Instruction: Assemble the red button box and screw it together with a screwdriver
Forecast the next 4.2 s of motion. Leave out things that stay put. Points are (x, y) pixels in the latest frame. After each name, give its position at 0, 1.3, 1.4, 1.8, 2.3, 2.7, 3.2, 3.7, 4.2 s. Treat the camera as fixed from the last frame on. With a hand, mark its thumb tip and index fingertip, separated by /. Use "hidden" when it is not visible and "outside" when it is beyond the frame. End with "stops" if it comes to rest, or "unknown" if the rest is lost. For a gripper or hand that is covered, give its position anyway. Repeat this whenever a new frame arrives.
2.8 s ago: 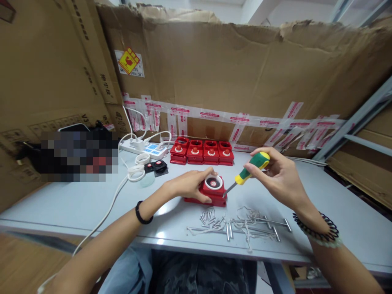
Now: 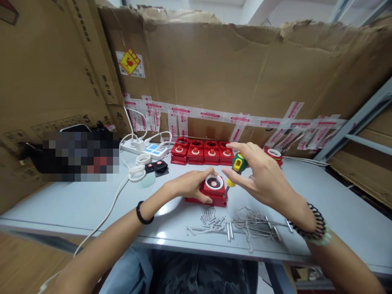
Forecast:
green and yellow screwdriver: (235, 172) (237, 173) (235, 172) (233, 171) (233, 172) (232, 175) (233, 171) (232, 170) (246, 159)
red button box with white ring: (209, 192) (210, 192) (209, 192) (209, 192) (210, 192) (209, 191) (210, 191) (209, 191) (209, 181)
left hand: (212, 203)/(218, 178) (213, 203)/(218, 177) (213, 203)/(218, 176) (212, 203)/(218, 176) (212, 203)/(218, 177) (212, 204)/(218, 178) (213, 203)/(218, 177) (211, 203)/(218, 175) (217, 186)/(214, 168)
right hand: (227, 167)/(227, 149) (227, 167)/(232, 163) (228, 162)/(238, 161) (225, 161)/(237, 163) (222, 162)/(234, 161) (235, 178)/(225, 163) (228, 166)/(224, 152) (223, 166)/(230, 158) (239, 155)/(245, 142)

